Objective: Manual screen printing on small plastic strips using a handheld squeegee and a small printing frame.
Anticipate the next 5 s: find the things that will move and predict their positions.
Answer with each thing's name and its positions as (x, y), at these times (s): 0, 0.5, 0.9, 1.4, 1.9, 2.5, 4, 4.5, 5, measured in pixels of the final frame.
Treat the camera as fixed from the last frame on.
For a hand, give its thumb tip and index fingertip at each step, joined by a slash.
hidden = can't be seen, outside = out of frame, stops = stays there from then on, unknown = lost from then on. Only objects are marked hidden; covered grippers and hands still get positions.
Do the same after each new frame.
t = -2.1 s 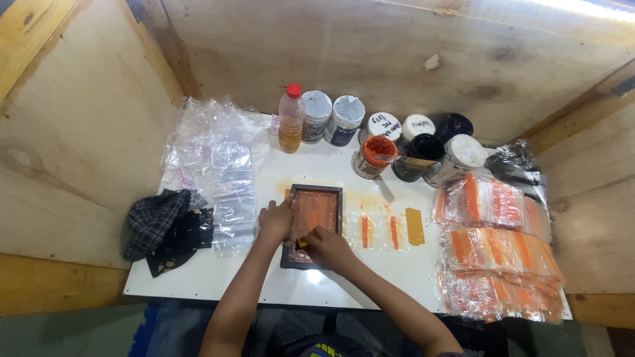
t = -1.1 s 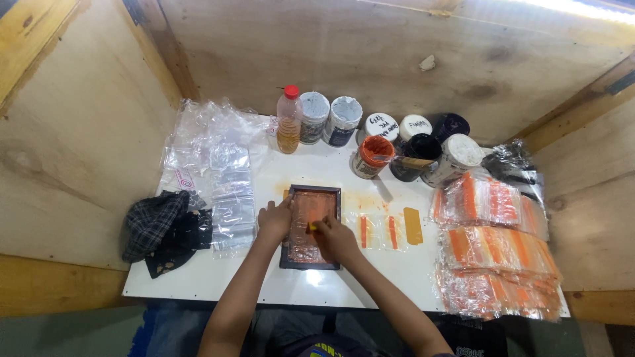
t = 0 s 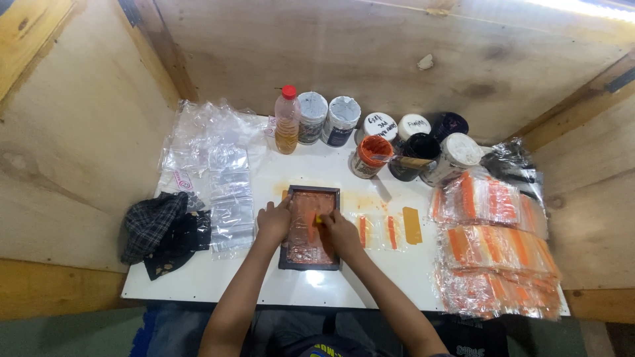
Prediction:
small yellow squeegee: (319, 219) (316, 237) (307, 195) (310, 236) (312, 211) (302, 225) (308, 242) (304, 199) (300, 229)
right hand: (326, 226)/(320, 219) (315, 246)/(316, 237) (316, 200)/(310, 195) (314, 245)/(308, 232) (318, 217)/(317, 211) (305, 233)/(299, 224) (311, 251)/(308, 241) (307, 204)/(304, 198) (300, 237)/(297, 228)

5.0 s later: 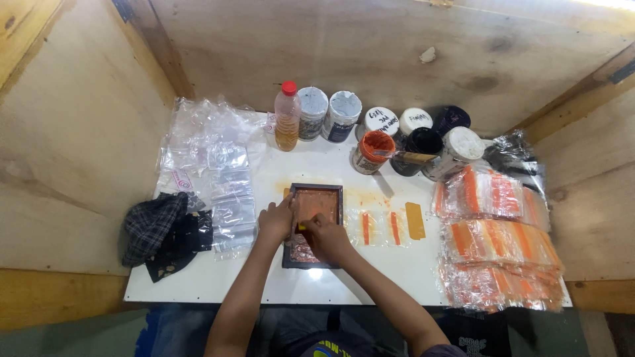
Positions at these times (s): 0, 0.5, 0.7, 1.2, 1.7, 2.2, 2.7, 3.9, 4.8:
small yellow squeegee: (303, 226) (315, 219) (318, 196) (314, 231) (314, 214) (309, 222) (317, 235) (322, 240) (311, 224)
right hand: (303, 234)/(300, 225) (320, 225)/(316, 220) (325, 202)/(320, 195) (318, 240)/(314, 228) (321, 221)/(317, 215) (312, 235)/(310, 222) (317, 243)/(314, 237) (323, 244)/(318, 240) (313, 230)/(309, 223)

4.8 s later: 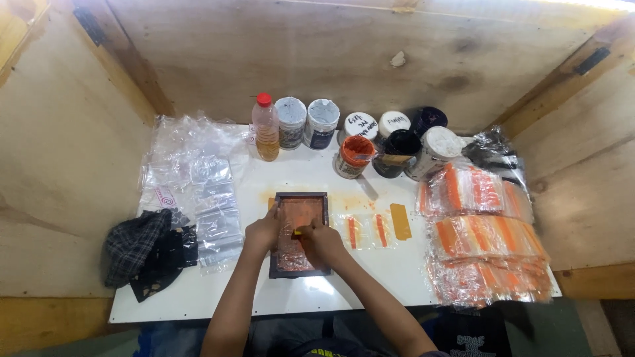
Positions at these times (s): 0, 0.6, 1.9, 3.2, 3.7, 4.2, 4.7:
small yellow squeegee: (298, 233) (302, 225) (303, 203) (301, 208) (297, 256) (294, 201) (294, 220)
left hand: (267, 250)/(276, 218) (280, 233)/(278, 214) (278, 224)/(275, 213) stops
right hand: (299, 239)/(295, 233) (307, 229)/(303, 223) (312, 210)/(305, 202) (307, 212)/(304, 207) (301, 263)/(297, 253) (301, 205)/(296, 199) (299, 224)/(294, 219)

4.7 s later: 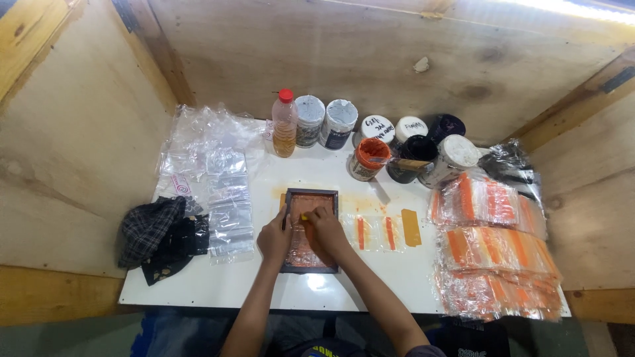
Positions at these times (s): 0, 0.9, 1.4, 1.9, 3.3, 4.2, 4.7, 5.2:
small yellow squeegee: (305, 217) (296, 194) (295, 224) (309, 239) (319, 208) (349, 208) stops
clear plastic strip with orange stripes: (347, 231) (347, 231) (347, 231) (347, 231) (347, 231) (347, 231) (360, 235) (365, 237)
right hand: (309, 222)/(304, 216) (300, 197)/(302, 198) (303, 223)/(299, 218) (309, 241)/(308, 232) (317, 201)/(313, 196) (386, 213)/(379, 203) (394, 220)/(396, 218) (399, 220)/(400, 219)

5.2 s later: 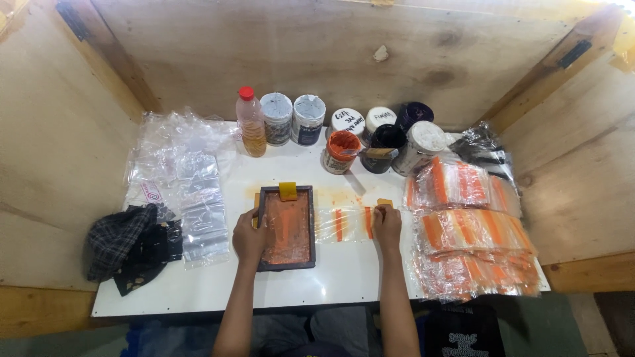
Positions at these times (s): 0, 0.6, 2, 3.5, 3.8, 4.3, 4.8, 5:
dark screen printing frame with orange mesh: (287, 227) (284, 227) (244, 233) stops
clear plastic strip with orange stripes: (323, 224) (326, 227) (334, 218) (337, 216) (338, 215) (358, 209) (430, 217) (467, 222)
left hand: (266, 218)/(259, 211) (263, 217)/(256, 211) (277, 202)/(280, 193) (282, 206)/(275, 197) (285, 207)/(282, 203) (297, 203)/(298, 205) (365, 204)/(364, 206) (398, 209)/(395, 211)
right hand: (376, 209)/(377, 209) (377, 211)/(380, 205) (383, 213)/(386, 204) (384, 212)/(392, 199) (383, 208)/(387, 202) (409, 206)/(406, 204) (488, 207)/(488, 206) (523, 212)/(523, 210)

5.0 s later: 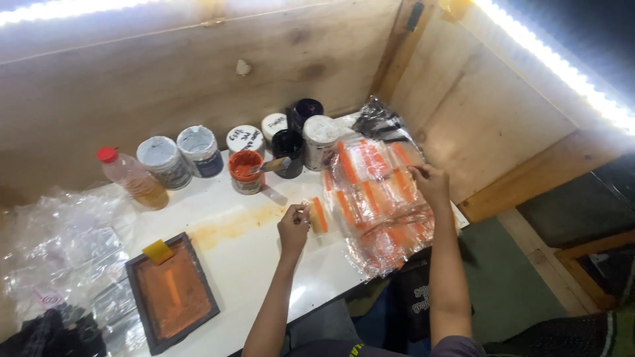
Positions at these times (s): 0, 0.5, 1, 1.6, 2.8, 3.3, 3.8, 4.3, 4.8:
dark screen printing frame with orange mesh: (173, 293) (173, 293) (173, 293) (173, 293) (214, 268) (295, 229) (305, 217) stops
clear plastic strip with orange stripes: (359, 201) (385, 195) (387, 196) (380, 202) stops
left hand: (308, 209)/(307, 211) (336, 206)/(336, 208) (342, 212)/(340, 212) (281, 227)/(275, 221) (187, 284)/(186, 279) (274, 237)/(264, 230) (244, 245)/(238, 233) (101, 322)/(68, 336) (117, 302)/(82, 312)
right hand: (409, 169)/(410, 167) (429, 160)/(429, 157) (421, 174)/(421, 172) (406, 161)/(402, 154) (308, 200)/(304, 192) (337, 204)/(332, 194) (280, 222)/(272, 216) (248, 232)/(242, 227) (251, 237)/(244, 230)

